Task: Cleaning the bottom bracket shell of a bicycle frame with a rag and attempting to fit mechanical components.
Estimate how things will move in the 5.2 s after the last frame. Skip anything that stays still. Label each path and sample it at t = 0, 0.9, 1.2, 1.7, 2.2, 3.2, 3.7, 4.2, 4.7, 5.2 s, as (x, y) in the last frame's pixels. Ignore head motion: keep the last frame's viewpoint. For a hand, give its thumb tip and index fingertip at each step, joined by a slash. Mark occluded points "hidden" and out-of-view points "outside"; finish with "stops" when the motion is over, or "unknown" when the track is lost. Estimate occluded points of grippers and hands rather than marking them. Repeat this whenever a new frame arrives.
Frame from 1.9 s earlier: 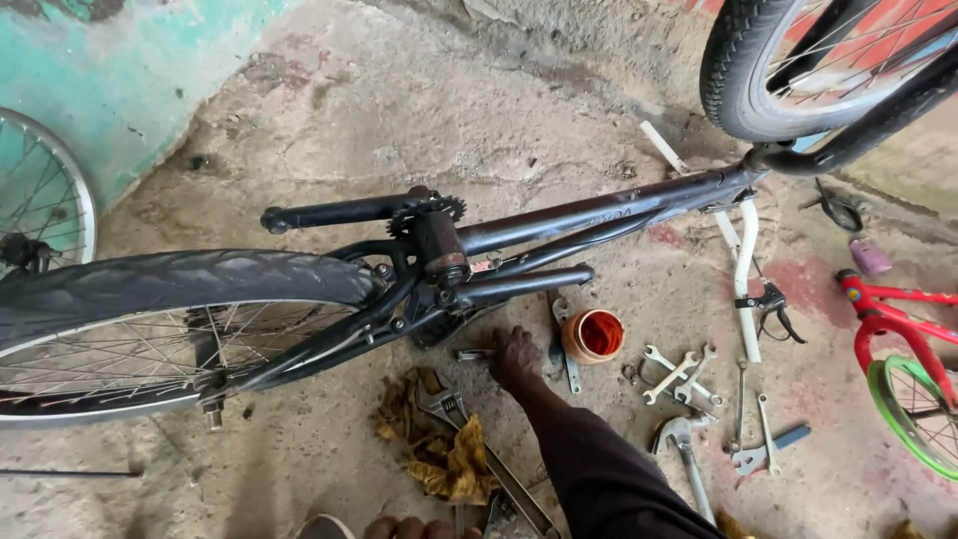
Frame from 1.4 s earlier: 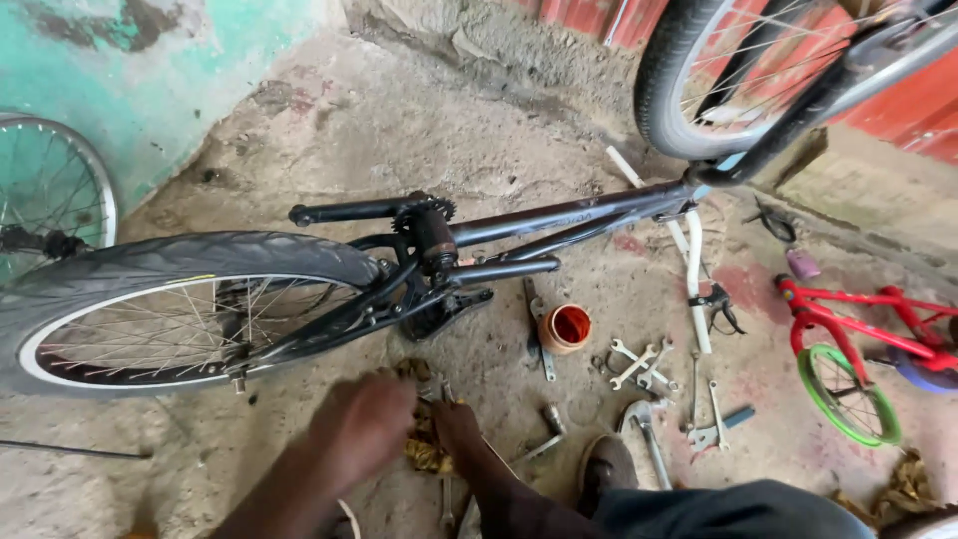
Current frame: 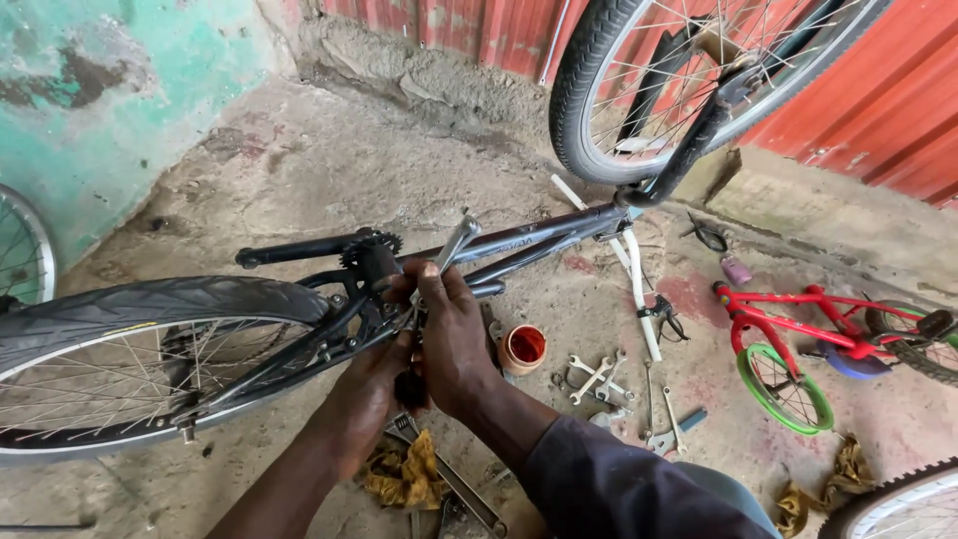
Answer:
silver folding hex key multi-tool: (451, 252) (355, 323) (367, 346) (391, 385) (397, 328) (373, 328) (366, 337) (351, 365) (381, 304) (394, 293)
left hand: (402, 332)/(429, 364) (291, 290)/(322, 310) (319, 302)/(353, 327) (336, 309)/(363, 320) (351, 344)/(361, 326) (339, 328)/(353, 313) (351, 325)/(366, 322) (301, 309)/(317, 310) (253, 273)/(275, 288) (342, 269)/(362, 267)
right hand: (430, 268)/(405, 268) (355, 341)/(353, 295) (341, 362)/(355, 342) (366, 312)/(359, 354) (391, 306)/(395, 315) (375, 320)/(389, 347) (370, 345)/(368, 382) (353, 385)/(346, 362) (374, 319)/(363, 299) (393, 296)/(398, 268)

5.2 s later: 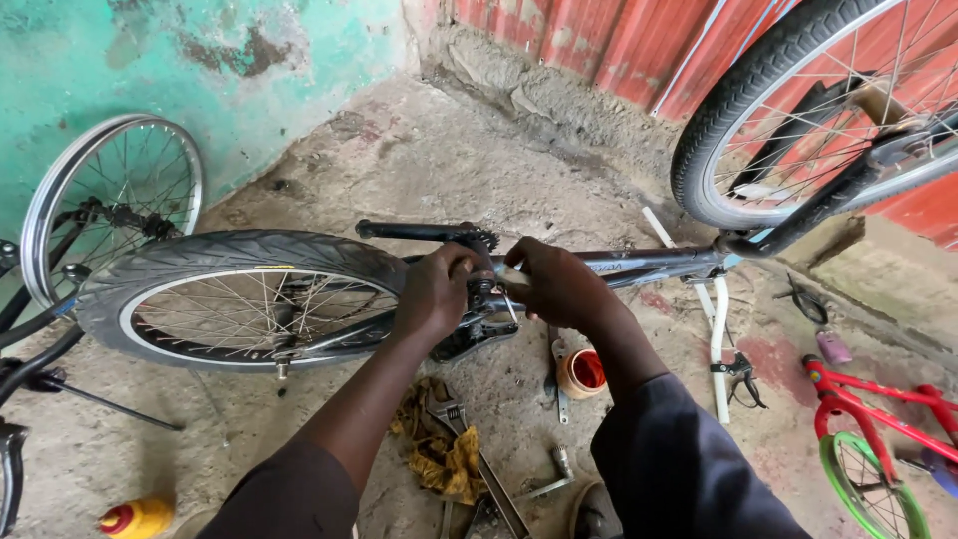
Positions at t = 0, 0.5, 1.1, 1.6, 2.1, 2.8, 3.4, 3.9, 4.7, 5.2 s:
silver folding hex key multi-tool: (506, 289) (499, 266) (497, 250) (505, 250) (505, 251) (504, 256) (518, 258) (507, 263) (499, 251) (513, 255)
left hand: (460, 258)/(474, 259) (480, 275)/(487, 256) (481, 264)/(484, 248) (489, 272)/(496, 255) (486, 274)/(494, 256) (486, 278)/(493, 264) (510, 298)/(506, 275) (496, 286)/(492, 288) (495, 277)/(500, 271) (506, 282)/(497, 271)
right hand: (507, 291)/(511, 266) (502, 280)/(506, 255) (498, 259)/(495, 247) (504, 263)/(498, 250) (504, 264)/(497, 252) (503, 266)/(498, 256) (507, 258)/(514, 251) (507, 270)/(501, 255) (495, 260)/(495, 253) (504, 263)/(511, 247)

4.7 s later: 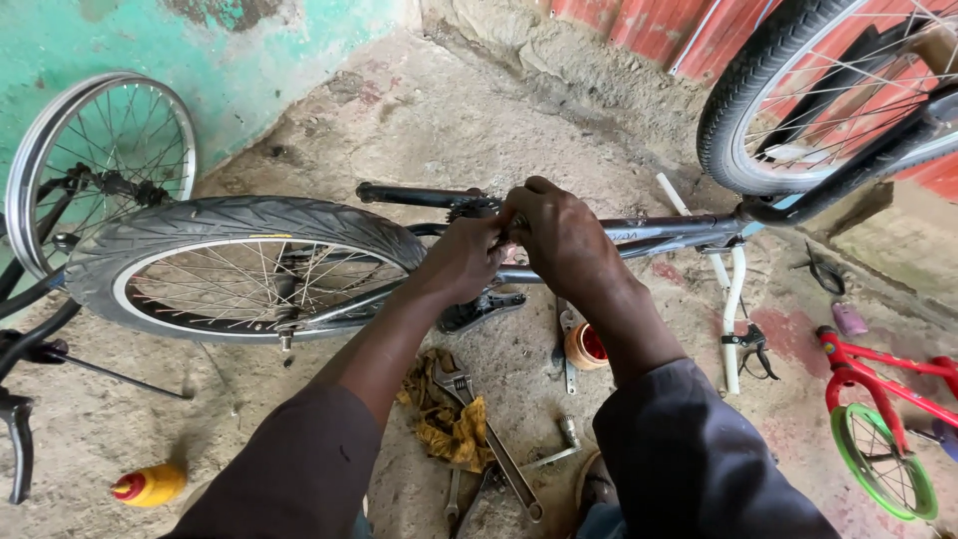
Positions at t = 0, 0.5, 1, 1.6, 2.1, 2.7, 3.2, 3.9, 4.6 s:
left hand: (504, 250)/(510, 243) (516, 254)/(507, 243) (518, 258)/(511, 240) (503, 223)/(502, 214) (508, 247)/(503, 251) (516, 250)/(507, 246) (515, 268)/(505, 238) (510, 250)/(506, 230) (507, 250)/(504, 240)
right hand: (506, 231)/(506, 223) (515, 235)/(523, 217) (521, 243)/(509, 229) (511, 229)/(520, 224) (503, 226)/(508, 220) (519, 230)/(503, 213) (512, 209)/(545, 226) (525, 242)/(510, 222) (507, 229)/(499, 215)

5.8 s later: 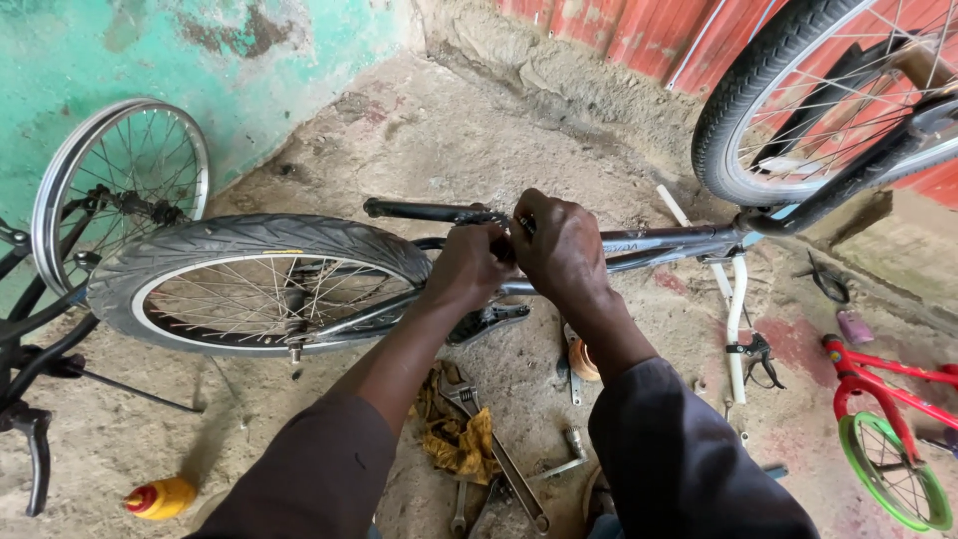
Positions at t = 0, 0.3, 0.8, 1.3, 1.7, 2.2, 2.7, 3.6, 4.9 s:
silver folding hex key multi-tool: (522, 226) (516, 227) (521, 220) (514, 234) (505, 227) (518, 260) (505, 276) (510, 329) (510, 319)
left hand: (521, 262)/(515, 249) (520, 258)/(507, 265) (514, 260)/(513, 252) (504, 267)/(492, 273) (509, 267)/(498, 263) (496, 275)/(493, 261) (483, 271)/(488, 259) (482, 309)/(470, 281) (470, 315)/(455, 267)
right hand: (514, 222)/(522, 225) (501, 238)/(500, 229) (498, 230)/(521, 238) (509, 246)/(503, 237) (490, 214)/(483, 204) (550, 254)/(543, 274) (510, 296)/(531, 300) (538, 291)/(503, 309) (473, 329)/(539, 282)

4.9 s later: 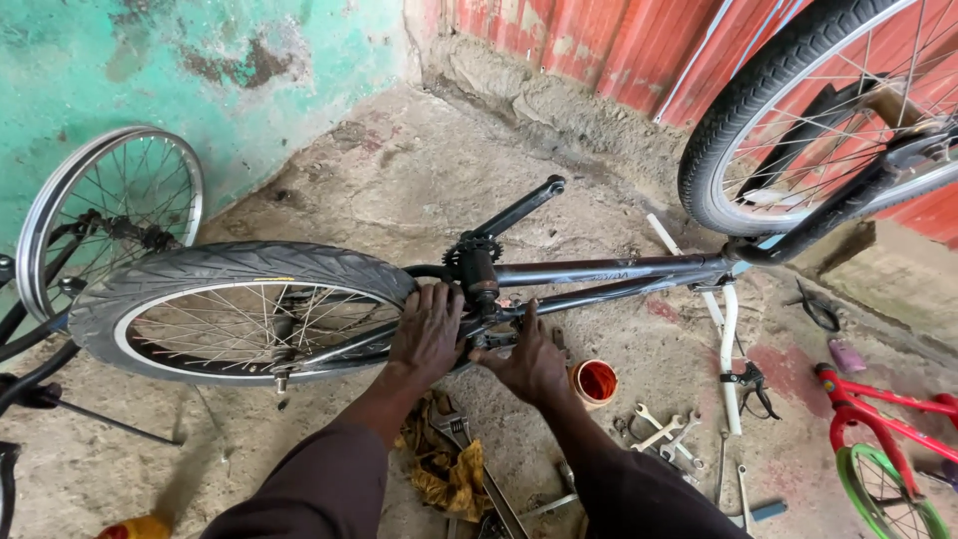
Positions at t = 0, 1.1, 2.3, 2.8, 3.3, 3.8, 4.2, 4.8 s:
silver folding hex key multi-tool: (506, 341) (519, 325) (538, 276) (565, 317) (466, 367) (480, 376) (499, 380) (491, 357)
left hand: (466, 337)/(451, 289) (480, 329)/(454, 287) (498, 332)/(459, 291) (467, 324)/(443, 300) (421, 352)/(389, 356) (414, 344)/(385, 349) (416, 336)/(380, 333) (454, 346)/(439, 346)
right hand: (469, 350)/(534, 305) (525, 339)/(525, 325) (536, 295)/(530, 283) (562, 329)/(560, 321) (477, 346)/(447, 364) (488, 373)/(471, 368) (513, 362)/(503, 349) (500, 337)/(486, 333)

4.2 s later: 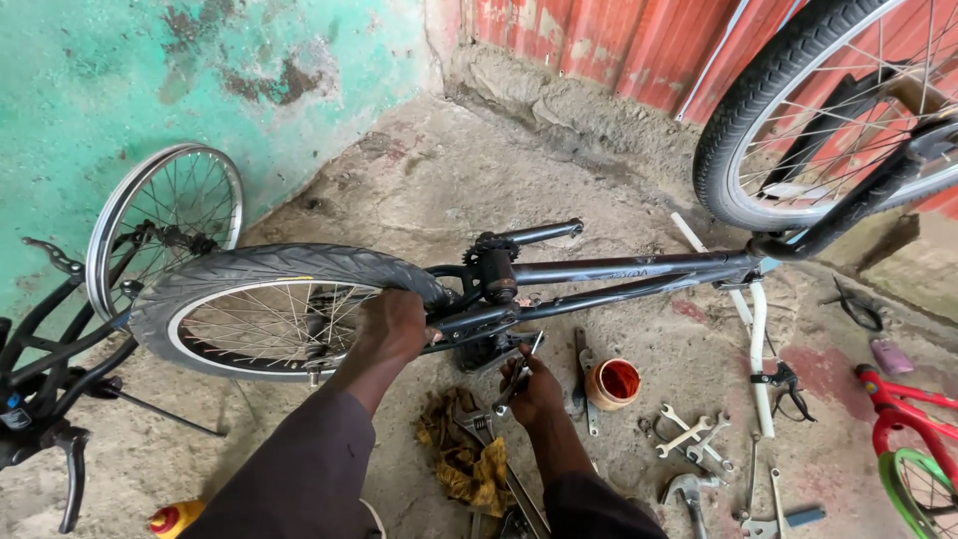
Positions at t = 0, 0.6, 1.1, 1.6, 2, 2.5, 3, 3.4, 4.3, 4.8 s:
silver folding hex key multi-tool: (519, 373) (510, 349) (543, 313) (544, 284) (541, 288) (528, 298) (523, 294) (516, 285) (539, 286) (553, 284)
left hand: (439, 327)/(406, 325) (476, 337)/(462, 339) (501, 301)/(500, 319) (503, 279)/(529, 301) (506, 282)/(531, 300) (505, 284)/(534, 293) (504, 279)/(531, 292) (500, 281)/(530, 297) (506, 283)/(533, 305) (522, 278)/(534, 311)
right hand: (534, 355)/(523, 343) (519, 329)/(506, 326) (544, 318)/(534, 325) (535, 287)/(540, 293) (529, 294)/(532, 290) (534, 297)/(537, 296) (530, 295)/(534, 292) (522, 298)/(523, 293) (545, 278)/(545, 275) (555, 275)/(557, 304)

